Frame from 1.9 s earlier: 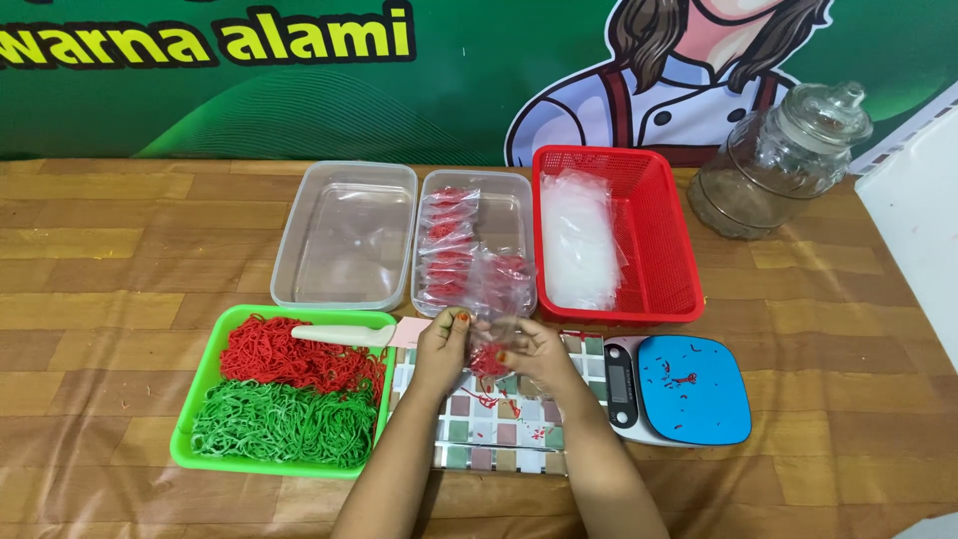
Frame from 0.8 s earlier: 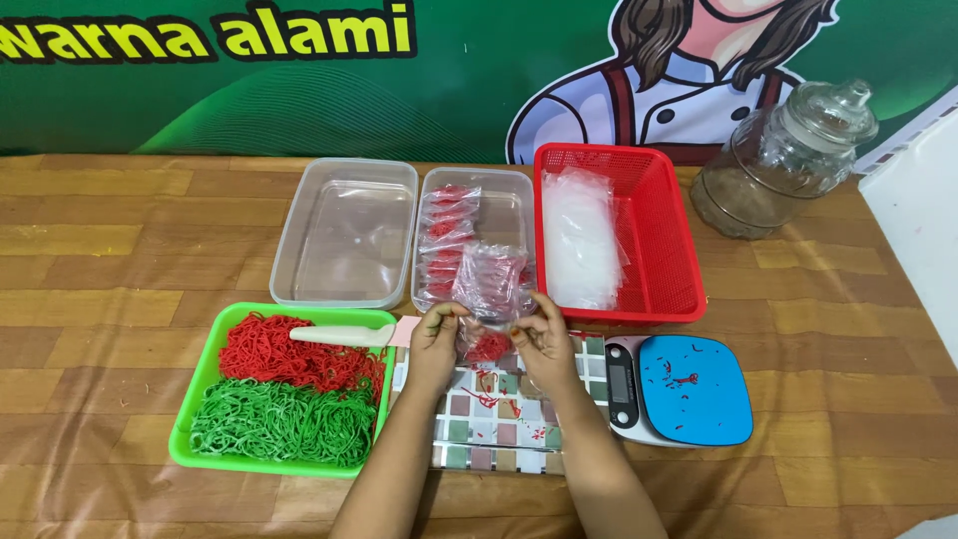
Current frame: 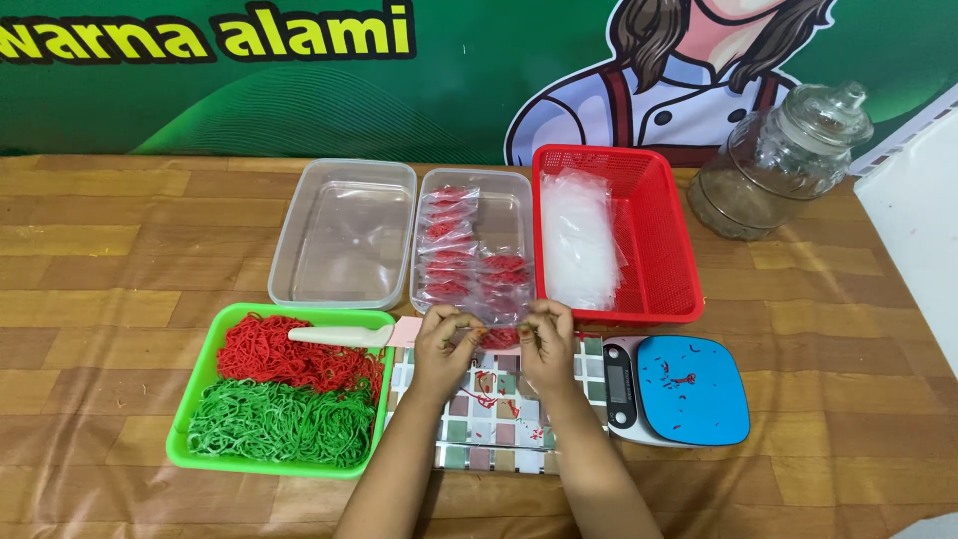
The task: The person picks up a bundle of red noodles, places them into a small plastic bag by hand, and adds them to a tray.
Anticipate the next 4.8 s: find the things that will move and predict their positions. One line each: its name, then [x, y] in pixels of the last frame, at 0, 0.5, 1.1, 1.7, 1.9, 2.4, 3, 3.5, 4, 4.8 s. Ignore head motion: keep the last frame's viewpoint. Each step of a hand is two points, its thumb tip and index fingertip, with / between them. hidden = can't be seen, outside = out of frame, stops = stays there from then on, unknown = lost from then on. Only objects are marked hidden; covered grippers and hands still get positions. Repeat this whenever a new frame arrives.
small clear plastic bag of red noodles: [500, 332] [501, 346] [466, 304] [500, 321] [493, 331] [498, 331] [492, 322] [496, 342] [493, 344] [496, 332]
left hand: [481, 328]/[479, 327] [514, 364]/[509, 327] [450, 310]/[451, 296] [474, 323]/[458, 290] [469, 318]/[471, 320] [478, 327]/[475, 334] [473, 322]/[480, 303] [486, 329]/[494, 323] [480, 329]/[484, 319] [478, 329]/[476, 327]
right hand: [523, 321]/[521, 325] [529, 334]/[524, 332] [511, 332]/[516, 324] [509, 341]/[510, 320] [508, 330]/[503, 341] [529, 317]/[503, 298] [530, 324]/[517, 324] [510, 332]/[509, 319] [512, 331]/[510, 314] [521, 331]/[520, 306]

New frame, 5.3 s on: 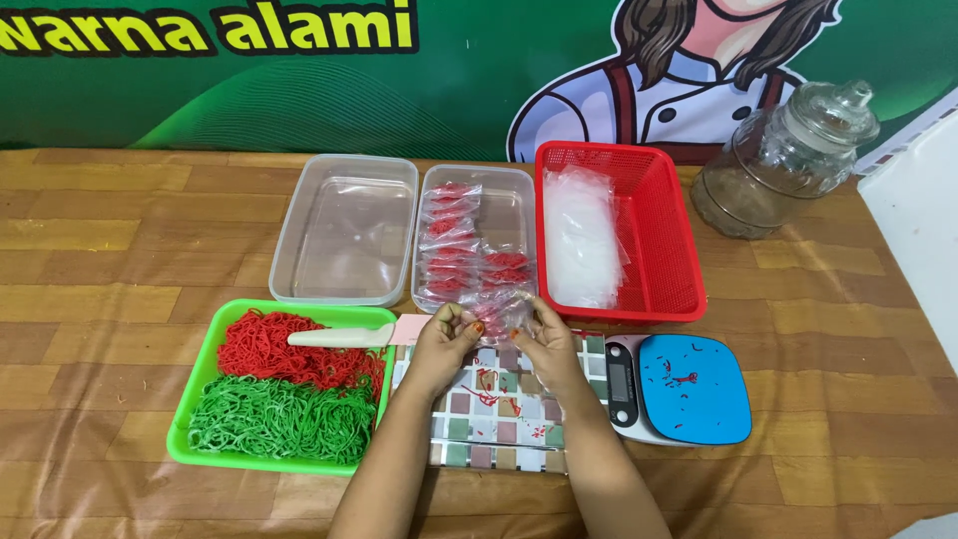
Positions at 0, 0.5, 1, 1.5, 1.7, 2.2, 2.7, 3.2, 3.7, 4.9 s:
small clear plastic bag of red noodles: [495, 317] [494, 326] [493, 337] [498, 314] [486, 320] [492, 328] [492, 252] [507, 252] [513, 255] [499, 253]
left hand: [479, 325]/[473, 320] [479, 315]/[478, 300] [472, 316]/[475, 306] [483, 333]/[453, 277] [478, 340]/[449, 265] [478, 343]/[486, 321] [483, 261]/[484, 237] [500, 264]/[505, 251] [508, 273]/[522, 247] [349, 367]/[328, 342]
right hand: [510, 338]/[525, 295] [514, 327]/[514, 314] [521, 320]/[520, 307] [509, 337]/[530, 290] [504, 346]/[510, 303] [498, 343]/[506, 325] [548, 305]/[572, 284] [546, 306]/[566, 281] [546, 307]/[560, 284] [496, 339]/[505, 314]

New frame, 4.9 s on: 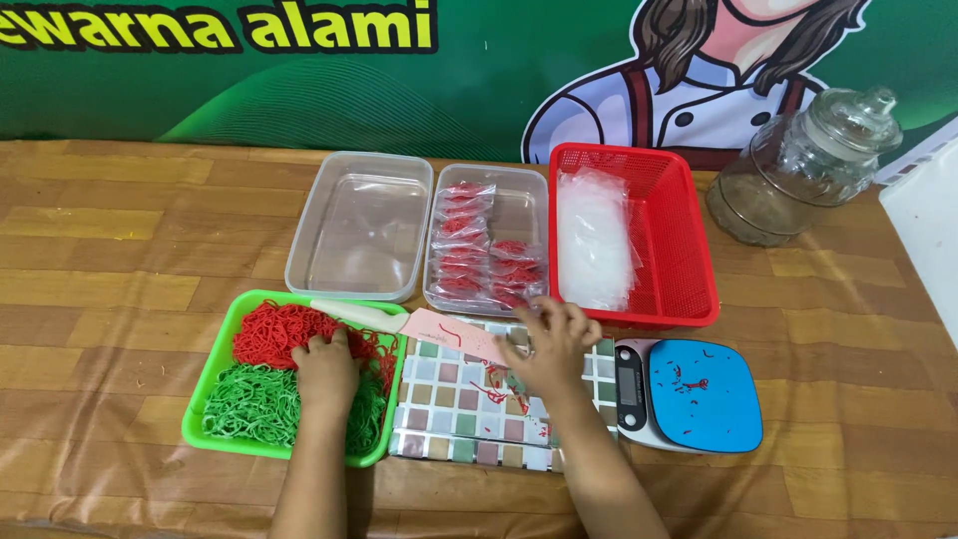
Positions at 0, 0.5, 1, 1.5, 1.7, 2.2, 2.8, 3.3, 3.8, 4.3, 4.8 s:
bundle of red noodles: [341, 343] [357, 351] [446, 359] [467, 357] [468, 358] [479, 357] [477, 359] [480, 364] [478, 362] [465, 359] [463, 365]
left hand: [359, 361]/[339, 336] [359, 357]/[361, 343] [447, 366]/[451, 346] [447, 377]/[450, 343] [443, 373]/[440, 353] [453, 350]/[463, 336] [459, 354]/[457, 320] [476, 360]/[483, 337] [464, 352]/[466, 341] [444, 370]/[460, 329] [440, 382]/[446, 364]
right hand: [505, 337]/[515, 313] [488, 360]/[488, 339] [485, 364]/[479, 337] [487, 360]/[486, 344] [493, 358]/[485, 342] [504, 354]/[497, 332] [498, 350]/[488, 340] [481, 356]/[479, 346] [493, 345]/[494, 340] [483, 361]/[481, 352] [466, 387]/[470, 348]

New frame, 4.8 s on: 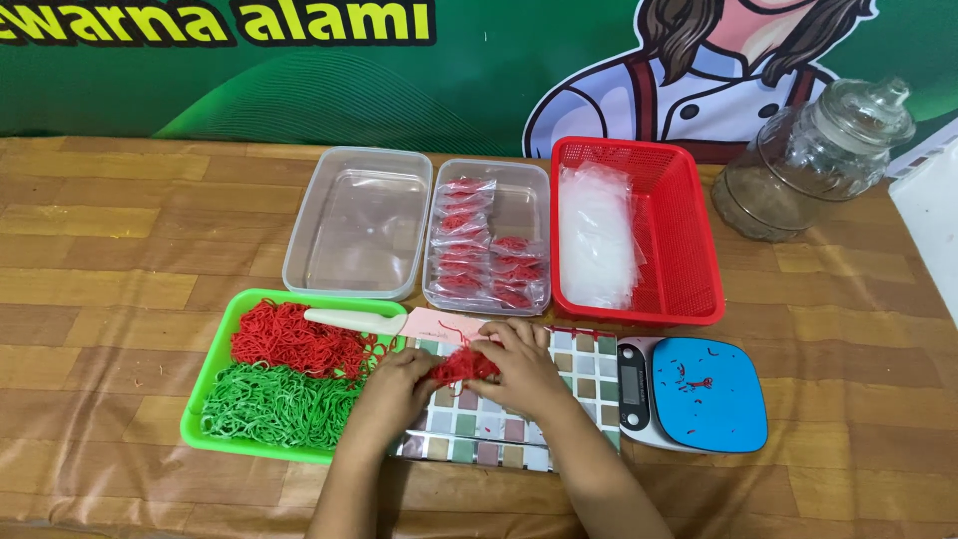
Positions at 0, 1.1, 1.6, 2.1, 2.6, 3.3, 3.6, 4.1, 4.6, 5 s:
knife with pink blade and white handle: [419, 323] [407, 324] [406, 322] [413, 328] [417, 327] [412, 359] [426, 371] [434, 375] [434, 373] [415, 370]
left hand: [440, 382]/[445, 363] [374, 340]/[396, 314] [374, 332]/[398, 309] [383, 325]/[394, 302] [404, 336]/[422, 312] [414, 367]/[402, 370] [424, 387]/[417, 367] [442, 390]/[428, 359] [435, 382]/[427, 354] [416, 381]/[407, 347]
right hand: [466, 387]/[470, 347] [509, 351]/[496, 327] [488, 347]/[502, 308] [505, 331]/[514, 328] [515, 325]/[526, 304] [454, 376]/[454, 354] [446, 384]/[451, 340] [450, 372]/[445, 356] [456, 393]/[457, 382] [463, 384]/[464, 366]

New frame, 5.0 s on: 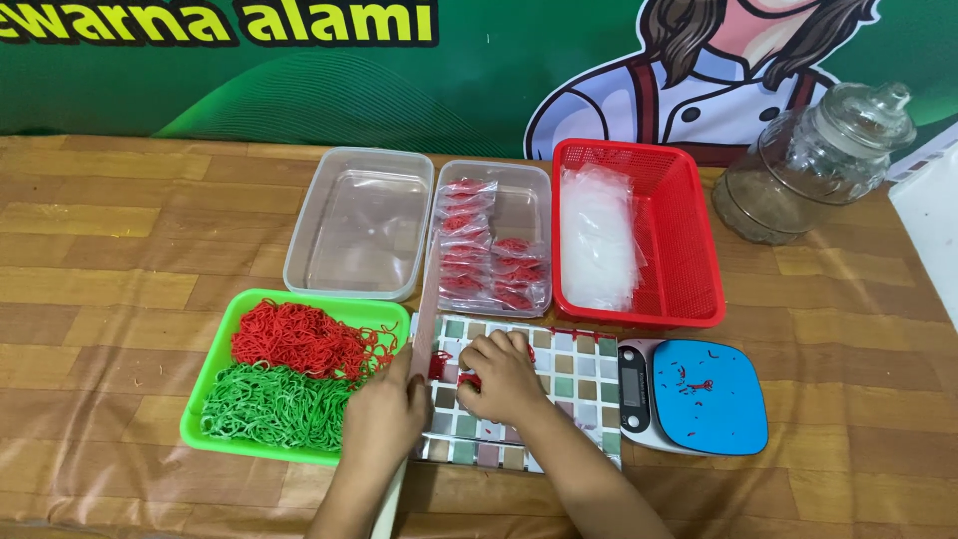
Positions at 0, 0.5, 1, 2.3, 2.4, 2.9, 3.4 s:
knife with pink blade and white handle: [418, 371] [444, 337] [452, 330] [438, 330] stops
bundle of red noodles: [472, 379] [474, 383] [477, 392] [500, 371] [503, 372] [512, 371] [511, 373]
left hand: [418, 382]/[410, 348] [432, 348]/[459, 333] [449, 348]/[470, 335] [490, 338]/[495, 336] [505, 344]/[505, 336] [520, 343]/[520, 338] [518, 351]/[520, 332]
right hand: [465, 386]/[466, 367] [463, 389]/[471, 381] [467, 397]/[476, 394] [505, 347]/[498, 322] [513, 350]/[510, 327] [532, 345]/[532, 337] [529, 350]/[535, 335]

